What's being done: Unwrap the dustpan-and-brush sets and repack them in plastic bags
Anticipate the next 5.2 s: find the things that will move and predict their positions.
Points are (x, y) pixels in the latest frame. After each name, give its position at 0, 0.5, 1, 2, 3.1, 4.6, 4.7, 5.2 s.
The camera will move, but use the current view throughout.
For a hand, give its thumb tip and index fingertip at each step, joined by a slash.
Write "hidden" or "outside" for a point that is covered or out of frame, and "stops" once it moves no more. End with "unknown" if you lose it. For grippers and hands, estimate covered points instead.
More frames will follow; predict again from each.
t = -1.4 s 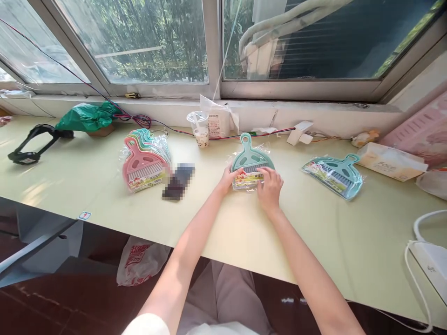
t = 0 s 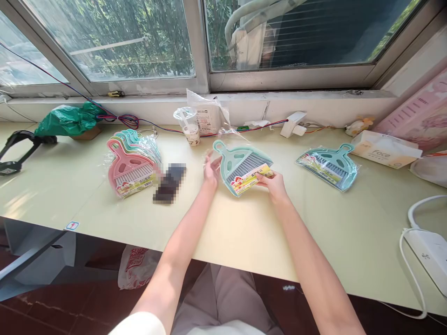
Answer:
teal dustpan: (243, 167) (284, 149) (247, 167) (264, 176) (244, 191) (257, 188) (256, 188) (237, 164)
teal hand brush: (241, 164) (284, 146) (246, 166) (259, 182) (282, 192) (258, 185) (257, 185) (236, 163)
colorful paper label: (251, 179) (286, 166) (269, 184) (304, 211) (304, 211) hidden hidden (282, 197)
clear plastic bag: (227, 154) (217, 161) stops
left hand: (206, 155)/(211, 151) (208, 154)/(191, 150) (235, 165)/(233, 155) (249, 177)/(250, 165) (230, 171)/(230, 170) (252, 175)/(253, 174) (252, 175)/(252, 173) (228, 162)/(225, 158)
right hand: (255, 174)/(259, 173) (286, 165)/(290, 167) (268, 175)/(273, 166) (257, 172)/(260, 174) (290, 176)/(288, 177) (259, 169)/(262, 168) (258, 169)/(261, 168) (275, 183)/(276, 176)

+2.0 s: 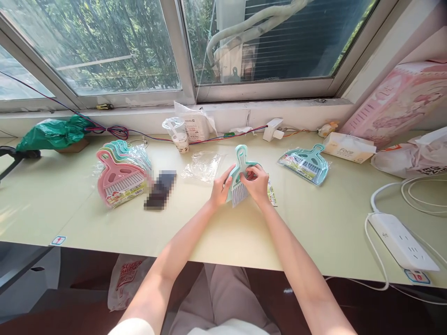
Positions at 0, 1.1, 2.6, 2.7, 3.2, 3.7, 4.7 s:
teal dustpan: (244, 176) (230, 191) (240, 187) (239, 187) (222, 167) (230, 172) (238, 170)
teal hand brush: (241, 181) (264, 190) (240, 184) (240, 184) (221, 166) (229, 169) (236, 168)
colorful paper label: (271, 194) (271, 194) hidden hidden (265, 194) (244, 187) (243, 174)
left hand: (233, 178)/(235, 167) (218, 174)/(218, 174) (237, 177)/(238, 176) (237, 177)/(237, 175) (215, 166)/(213, 163) (225, 172)/(219, 163) (208, 166)/(211, 161)
right hand: (241, 173)/(244, 175) (273, 176)/(271, 177) (244, 171)/(247, 169) (242, 171)/(246, 169) (260, 183)/(261, 177) (251, 172)/(251, 171) (246, 174)/(250, 169)

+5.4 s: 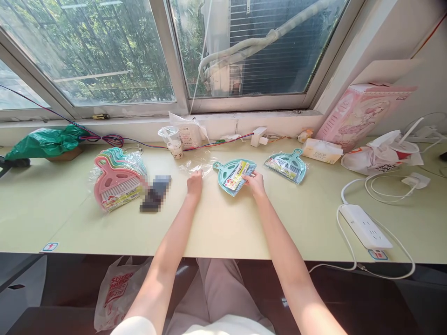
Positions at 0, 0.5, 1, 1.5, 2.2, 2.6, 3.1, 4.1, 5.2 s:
teal dustpan: (234, 175) (229, 179) (225, 168) (223, 167) (228, 164) (227, 164) (230, 166) (233, 166) (220, 169)
teal hand brush: (231, 174) (226, 178) (223, 165) (222, 164) (226, 161) (226, 161) (229, 163) (232, 163) (220, 167)
colorful paper label: (237, 175) (235, 178) (229, 172) (227, 173) (232, 172) (232, 172) (234, 174) (237, 174) (224, 174)
clear plastic bag: (196, 166) (195, 164) (215, 150) (218, 154) (223, 154) (225, 159) (229, 167) (233, 168) (221, 172)
left hand: (200, 177)/(203, 172) (196, 176)/(198, 175) (208, 173)/(211, 172) (216, 172)/(220, 169) (216, 175)/(225, 172) (222, 177)/(226, 171) (225, 178)/(222, 171) (231, 182)/(228, 174) (212, 181)/(217, 177)
right hand: (243, 177)/(245, 172) (240, 178)/(240, 172) (233, 174)/(236, 171) (233, 174)/(236, 171) (235, 174)/(239, 170) (235, 174)/(239, 170) (241, 172)/(242, 169) (252, 170)/(245, 171) (243, 176)/(240, 174)

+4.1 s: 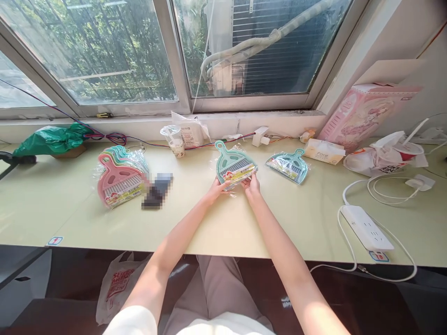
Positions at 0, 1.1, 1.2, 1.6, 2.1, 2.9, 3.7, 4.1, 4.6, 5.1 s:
teal dustpan: (234, 166) (221, 168) (224, 171) (229, 174) (215, 170) (106, 206) (119, 182) stops
teal hand brush: (233, 163) (221, 167) (223, 169) (228, 172) (215, 169) (103, 204) (118, 179) stops
colorful paper label: (238, 173) (224, 173) (226, 176) (230, 181) (218, 181) (117, 213) (128, 194) (123, 194) stops
clear plastic bag: (234, 167) (222, 171) (224, 173) (229, 176) (215, 173) (109, 208) (122, 185) stops
teal dustpan: (288, 166) (288, 166) (288, 166) (288, 166) (288, 166) (288, 166) (289, 168) (285, 164) (281, 163) (221, 169)
teal hand brush: (290, 164) (290, 164) (290, 164) (290, 164) (290, 164) (290, 164) (290, 165) (287, 162) (282, 161) (220, 166)
colorful paper label: (284, 170) (284, 170) (284, 170) (284, 170) (284, 170) (284, 170) (278, 168) (277, 169) (275, 166) (220, 178)
clear plastic bag: (287, 167) (287, 167) (287, 167) (287, 167) (287, 167) (287, 167) (288, 168) (284, 166) (280, 164) (218, 170)
left hand: (231, 181)/(228, 173) (212, 180)/(217, 176) (214, 182)/(218, 178) (220, 188)/(224, 184) (209, 185)/(203, 176) (107, 222)/(99, 222) (120, 200)/(89, 201) (113, 199)/(93, 196) (215, 179)/(220, 179) (210, 170)/(211, 169)
right hand: (253, 170)/(245, 170) (243, 176)/(241, 174) (243, 174)/(243, 175) (243, 175)/(244, 169) (229, 178)/(231, 169) (225, 177)/(219, 179) (271, 171)/(278, 163) (281, 176)/(283, 171) (283, 169)/(281, 169) (231, 184)/(227, 184)

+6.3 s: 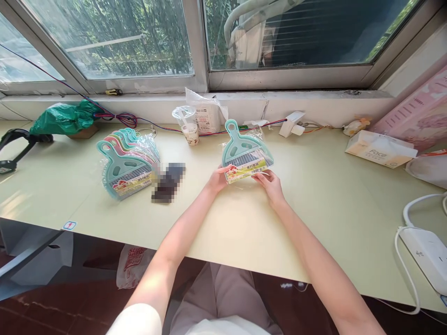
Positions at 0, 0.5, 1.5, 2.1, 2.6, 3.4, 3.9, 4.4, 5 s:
teal dustpan: (245, 154) (248, 169) (254, 170) (269, 174) (270, 178) (254, 191) stops
teal hand brush: (244, 152) (246, 166) (251, 168) (261, 178) (265, 181) (299, 201) (307, 200) (307, 200) (307, 193)
colorful paper label: (246, 169) (254, 181) (263, 184) (292, 188) stops
clear plastic bag: (245, 156) (230, 151) (216, 158) stops
left hand: (232, 165)/(235, 162) (211, 155)/(219, 151) (232, 163)/(231, 156) (254, 183)/(253, 165) (248, 171)/(253, 162) (239, 172)/(238, 175) (195, 155)/(198, 163) (203, 154)/(208, 162) (237, 179)/(236, 179)
right hand: (258, 172)/(259, 170) (259, 176)/(262, 170) (267, 178)/(266, 170) (259, 172)/(260, 170) (265, 172)/(268, 175) (298, 183)/(306, 189) (357, 179)/(347, 183) (357, 175)/(335, 177) (322, 184)/(324, 180)

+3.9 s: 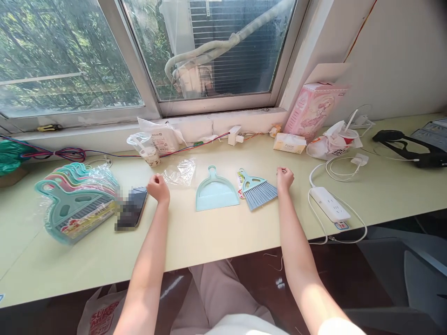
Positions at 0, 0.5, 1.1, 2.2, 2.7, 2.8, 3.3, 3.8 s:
teal dustpan: (216, 193) (216, 193) (216, 195) (217, 193) (218, 194) (217, 191) (208, 177) (209, 179)
teal hand brush: (256, 190) (256, 190) (253, 184) (216, 191) (217, 191) (216, 189) (207, 177) (208, 178)
colorful paper label: (242, 182) (242, 182) (242, 182) hidden hidden hidden (247, 190) (249, 190)
left hand: (157, 175)/(161, 182) (164, 173)/(171, 179) (201, 187)/(200, 189) (209, 183)/(211, 183) (210, 183)/(211, 183) (208, 181)/(210, 181) (200, 180)/(198, 172) (201, 179)/(199, 173)
right hand: (280, 167)/(277, 170) (277, 164)/(269, 169) (258, 175)/(260, 172) (216, 181)/(219, 179) (215, 181)/(219, 179) (220, 174)/(220, 176) (236, 178)/(238, 177) (237, 177)/(243, 180)

